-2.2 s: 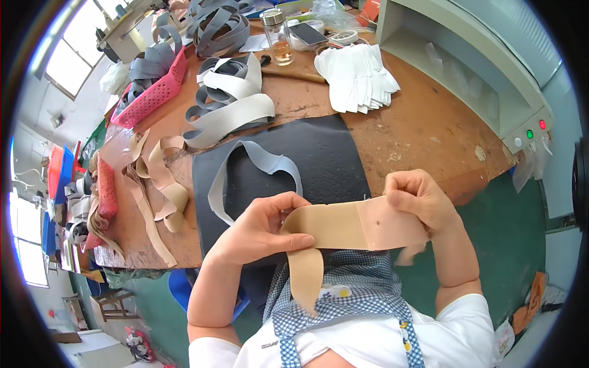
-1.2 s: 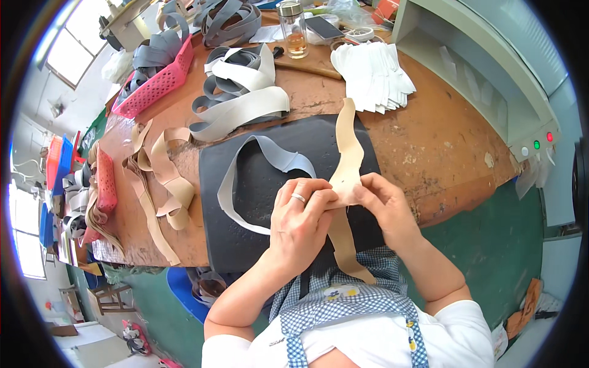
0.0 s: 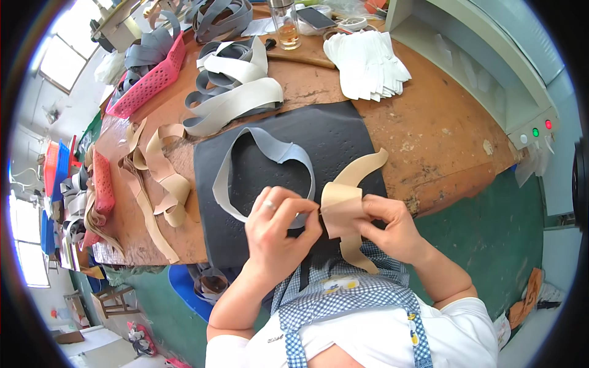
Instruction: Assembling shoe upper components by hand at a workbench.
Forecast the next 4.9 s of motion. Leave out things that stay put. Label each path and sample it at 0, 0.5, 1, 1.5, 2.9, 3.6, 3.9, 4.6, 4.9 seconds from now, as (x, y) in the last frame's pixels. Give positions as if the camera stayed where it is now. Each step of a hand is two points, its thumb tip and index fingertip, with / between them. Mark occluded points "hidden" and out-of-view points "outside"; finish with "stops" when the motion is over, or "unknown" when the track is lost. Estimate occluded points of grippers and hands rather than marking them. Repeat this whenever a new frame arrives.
beige shoe lining strip: (342, 208) (405, 97) (357, 190) (359, 190) (286, 176) (304, 239) stops
blue-gray shoe upper loop: (281, 151) (281, 151) (281, 151) (281, 151) (318, 176) (315, 184) stops
left hand: (307, 211)/(309, 209) (344, 256)/(353, 254) (341, 205)/(340, 212) (332, 206)/(336, 212) (289, 217)/(281, 197) (289, 203)/(275, 183) (291, 204)/(283, 187) stops
right hand: (355, 225)/(349, 217) (383, 141)/(381, 119) (350, 212)/(351, 197) (352, 214)/(353, 199) (305, 188)/(295, 178) (309, 190)/(296, 182) stops

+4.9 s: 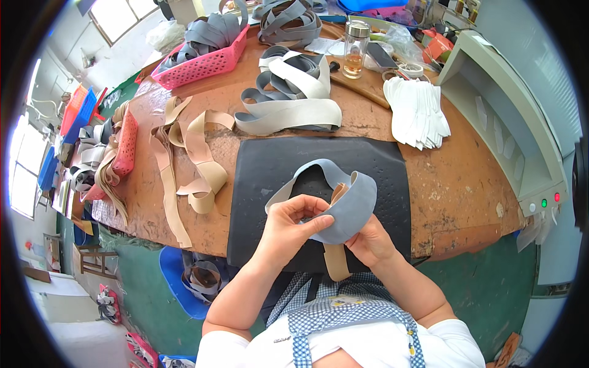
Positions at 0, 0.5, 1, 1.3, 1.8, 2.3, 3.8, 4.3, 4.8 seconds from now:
beige shoe lining strip: (336, 258) (339, 254) (338, 258) (336, 259) (339, 265) (341, 265) (336, 152) (292, 239) (288, 234)
blue-gray shoe upper loop: (352, 210) (353, 203) (350, 209) (349, 209) (345, 221) (345, 222) (331, 199) (346, 223) (334, 215)
left hand: (332, 221)/(328, 208) (326, 220)/(321, 214) (326, 228)/(330, 217) (326, 231)/(335, 213) (329, 240)/(325, 231) (326, 241)/(325, 225) (304, 229)/(301, 207) (307, 199)/(315, 175) (318, 151)/(312, 130)
right hand: (348, 217)/(340, 204) (358, 211)/(357, 189) (354, 202)/(349, 193) (352, 205)/(350, 192) (357, 199)/(351, 192) (358, 206)/(350, 196) (337, 194)/(340, 174) (347, 208)/(343, 199) (340, 196)/(334, 180)

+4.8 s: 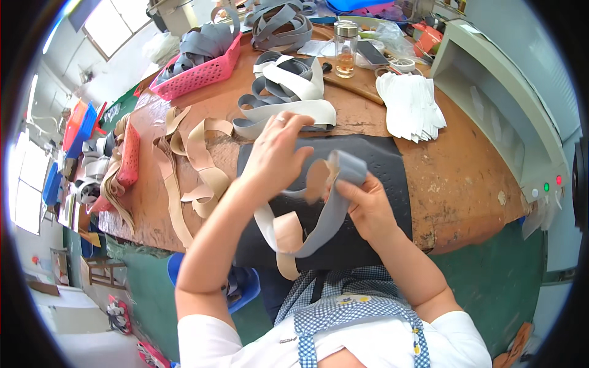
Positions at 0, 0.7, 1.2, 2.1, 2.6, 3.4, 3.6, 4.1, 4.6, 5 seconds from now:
beige shoe lining strip: (288, 232) (278, 227) (319, 185) (276, 229) (304, 268) (278, 230) (277, 231) (279, 229) (306, 279) (306, 284)
blue-gray shoe upper loop: (333, 212) (337, 207) (336, 210) (334, 222) (335, 230) (335, 234) (335, 234) (333, 229) (329, 230) (323, 233)
left hand: (313, 150)/(306, 131) (328, 226)/(325, 216) (326, 211)/(323, 212) (325, 210)/(325, 209) (315, 201)/(325, 210) (326, 220)/(330, 215) (326, 221)/(329, 216) (325, 221)/(326, 217) (320, 218)/(321, 216) (315, 217)/(313, 215)
right hand: (336, 192)/(329, 177) (341, 190)/(340, 184) (336, 199)/(341, 194) (331, 204)/(331, 194) (332, 222)/(329, 202) (330, 213)/(333, 202) (331, 212)/(335, 201) (332, 203)/(327, 193) (332, 204)/(332, 196) (325, 210)/(329, 205)

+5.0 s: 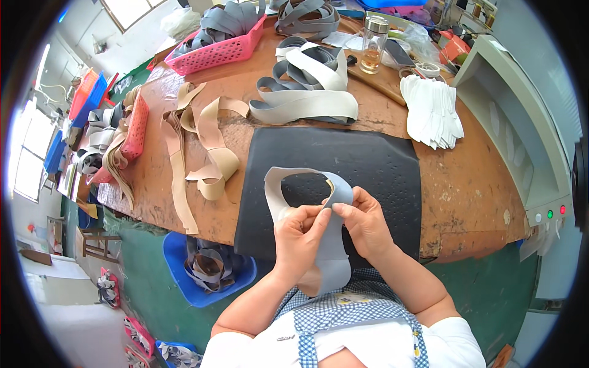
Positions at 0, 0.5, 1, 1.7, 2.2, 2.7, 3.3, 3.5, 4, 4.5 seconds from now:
beige shoe lining strip: (310, 281) (306, 285) (305, 285) (317, 223) (304, 201) (350, 165) (329, 166) (321, 168) (309, 170) (309, 181)
blue-gray shoe upper loop: (333, 230) (329, 233) (329, 232) (342, 186) (275, 179) (332, 185) (309, 192) (306, 196) (297, 199) (296, 204)
left hand: (327, 213)/(325, 210) (327, 212)/(325, 205) (327, 212)/(327, 208) (333, 248)/(326, 240) (325, 242)/(332, 230) (311, 202)/(320, 188) (302, 204)/(304, 190) (304, 216)/(309, 207) (315, 228)/(314, 204) (316, 234)/(316, 214)
right hand: (339, 206)/(344, 201) (340, 203)/(346, 198) (338, 203)/(346, 198) (355, 74)/(356, 72) (326, 255)/(307, 222) (342, 227)/(342, 216) (328, 236)/(328, 224) (325, 241)/(327, 228) (321, 242)/(322, 226) (321, 249)/(319, 230)

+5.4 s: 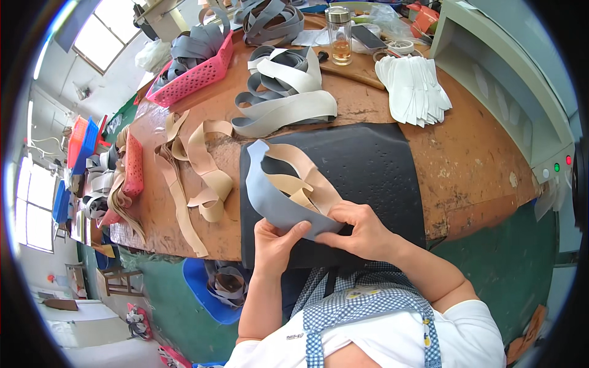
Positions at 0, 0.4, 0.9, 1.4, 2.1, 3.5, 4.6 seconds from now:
beige shoe lining strip: (311, 182) (311, 179) (310, 178) (310, 174) (312, 185) (302, 171) (302, 171)
blue-gray shoe upper loop: (279, 206) (280, 200) (289, 200) (290, 198) (343, 173) (352, 177) (352, 177)
white paper notepad: (312, 38) (312, 38) (312, 38) (312, 38) (312, 38) outside (405, 162)
left hand: (307, 225)/(302, 212) (305, 216)/(299, 204) (304, 213)/(301, 204) (306, 212)/(304, 203) (294, 33)/(293, 37) outside (377, 127)/(376, 117)
right hand: (321, 240)/(328, 231) (321, 242)/(324, 227) (325, 229)/(339, 225) (326, 220)/(334, 218) (358, 191)/(360, 191) (396, 139)/(412, 118) (432, 190)/(435, 179)

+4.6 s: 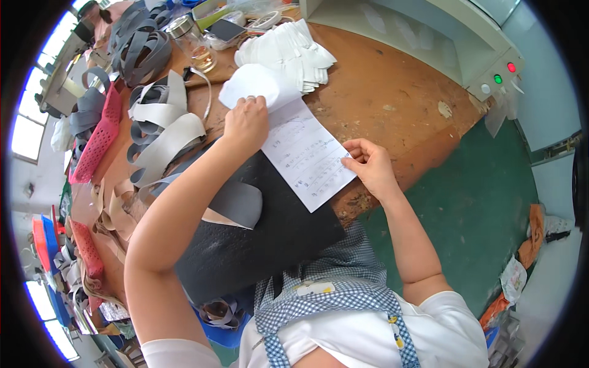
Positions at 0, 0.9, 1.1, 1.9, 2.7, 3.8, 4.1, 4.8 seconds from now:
white paper notepad: (296, 147) (289, 138) (289, 138) (293, 143) (292, 149) (275, 141) (274, 144) (301, 159)
left hand: (258, 121)/(254, 111) (324, 202)/(318, 194) (321, 200)/(318, 196) (320, 195)/(317, 195) (250, 134)/(245, 125) (235, 122)/(232, 119) (231, 125)/(232, 123) (289, 153)/(285, 139)
right hand: (343, 161)/(343, 148) (344, 153)/(342, 146) (342, 134)/(343, 128) (282, 97)/(283, 90) (281, 103)/(284, 94) (275, 154)/(272, 143) (277, 152)/(272, 143) (334, 146)/(337, 135)

